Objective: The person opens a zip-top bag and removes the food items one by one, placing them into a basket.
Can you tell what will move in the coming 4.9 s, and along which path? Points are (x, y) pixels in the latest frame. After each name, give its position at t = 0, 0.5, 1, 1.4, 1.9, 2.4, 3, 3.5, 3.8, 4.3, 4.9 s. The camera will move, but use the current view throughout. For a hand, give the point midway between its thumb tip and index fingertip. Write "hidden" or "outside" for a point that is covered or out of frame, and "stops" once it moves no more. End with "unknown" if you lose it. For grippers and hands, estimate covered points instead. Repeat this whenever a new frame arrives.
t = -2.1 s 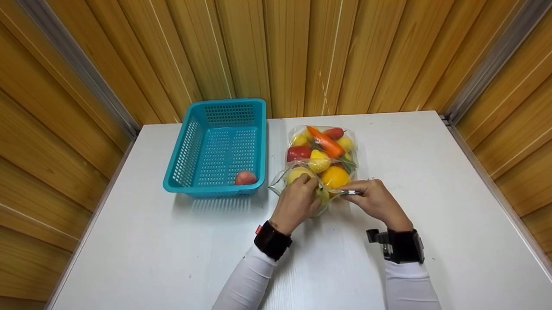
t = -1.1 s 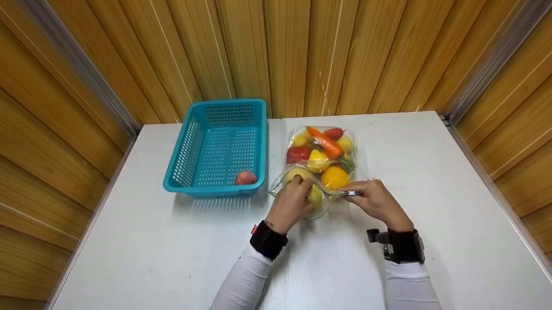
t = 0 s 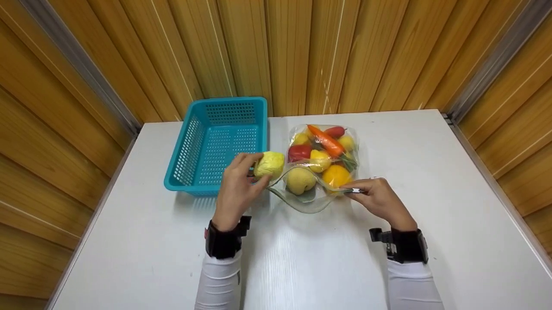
pale green toy cabbage: (270, 164) (234, 160) (227, 169) (228, 175) stops
left hand: (272, 169) (237, 161) (228, 170) (228, 179) (228, 175) (266, 169) (316, 196) (313, 191) (306, 188) (313, 187) (315, 191)

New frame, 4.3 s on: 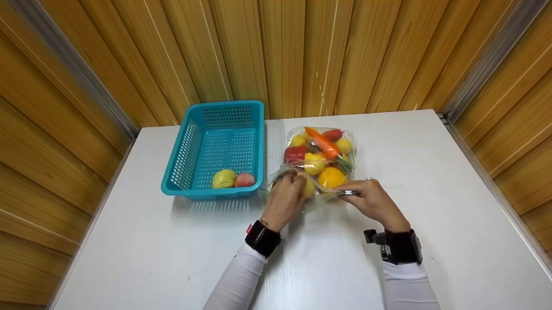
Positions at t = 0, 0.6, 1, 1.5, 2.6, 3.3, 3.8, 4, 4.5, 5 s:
large pale yellow peach: (302, 186) (301, 191) (301, 191) (302, 192) (277, 178) (226, 159) (203, 164) (201, 169) (200, 176) (200, 178)
left hand: (310, 189) (312, 193) (312, 194) (312, 195) (281, 182) (231, 161) (208, 163) (206, 168) (206, 178) (203, 179)

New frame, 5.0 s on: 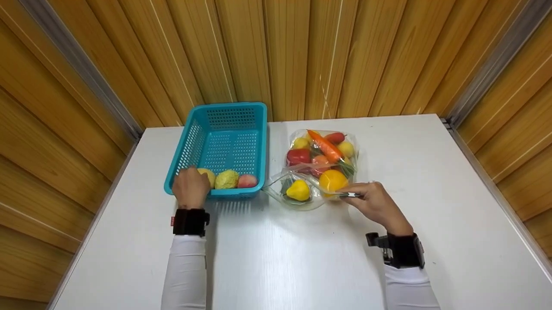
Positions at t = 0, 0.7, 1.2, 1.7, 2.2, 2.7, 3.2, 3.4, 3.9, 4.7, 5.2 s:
small bright yellow pear: (298, 190) (298, 190) (298, 190) (302, 191) (302, 193) (303, 196) (305, 196) (304, 196) (282, 176) (252, 161) (253, 165)
left hand: (205, 179) (262, 180) (311, 198) (309, 193) (306, 196) (310, 196) (313, 198) (312, 198) (289, 179) (258, 162) (257, 164)

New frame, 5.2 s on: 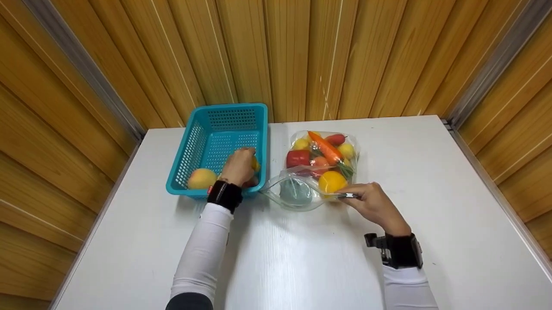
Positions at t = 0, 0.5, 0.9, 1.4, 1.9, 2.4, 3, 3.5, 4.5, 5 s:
round orange: (332, 183) (332, 183) (332, 183) (332, 183) (332, 183) (332, 183) (334, 184) (324, 191) (306, 199) (299, 200)
left hand: (258, 164) (260, 171) (260, 169) (288, 175) (314, 202) (340, 187) (346, 184) (338, 181) (315, 200) (308, 204)

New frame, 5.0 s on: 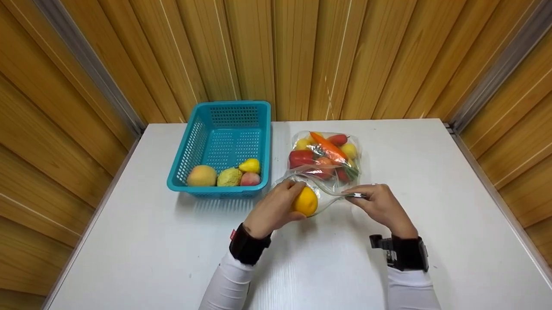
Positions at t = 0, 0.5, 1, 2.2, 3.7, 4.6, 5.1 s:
round orange: (304, 201) (295, 199) (278, 180) (240, 151) (230, 160) (233, 153) (233, 153)
left hand: (310, 204) (304, 202) (285, 181) (247, 155) (231, 162) (283, 158) (314, 204)

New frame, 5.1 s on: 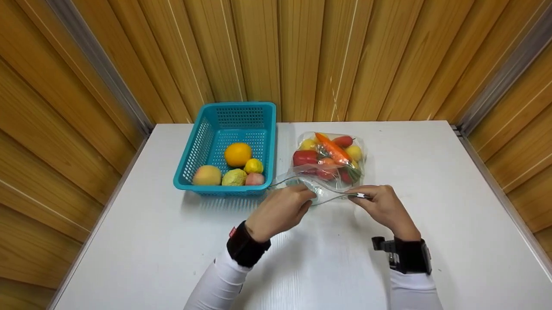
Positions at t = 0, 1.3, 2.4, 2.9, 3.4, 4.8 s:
orange carrot with green top: (334, 150) (334, 150) (341, 151) (348, 162) (341, 172) (317, 189)
left hand: (318, 204) (355, 179) (356, 183) (359, 175) (331, 185) (300, 200)
right hand: (351, 201) (356, 199) (362, 197) stops

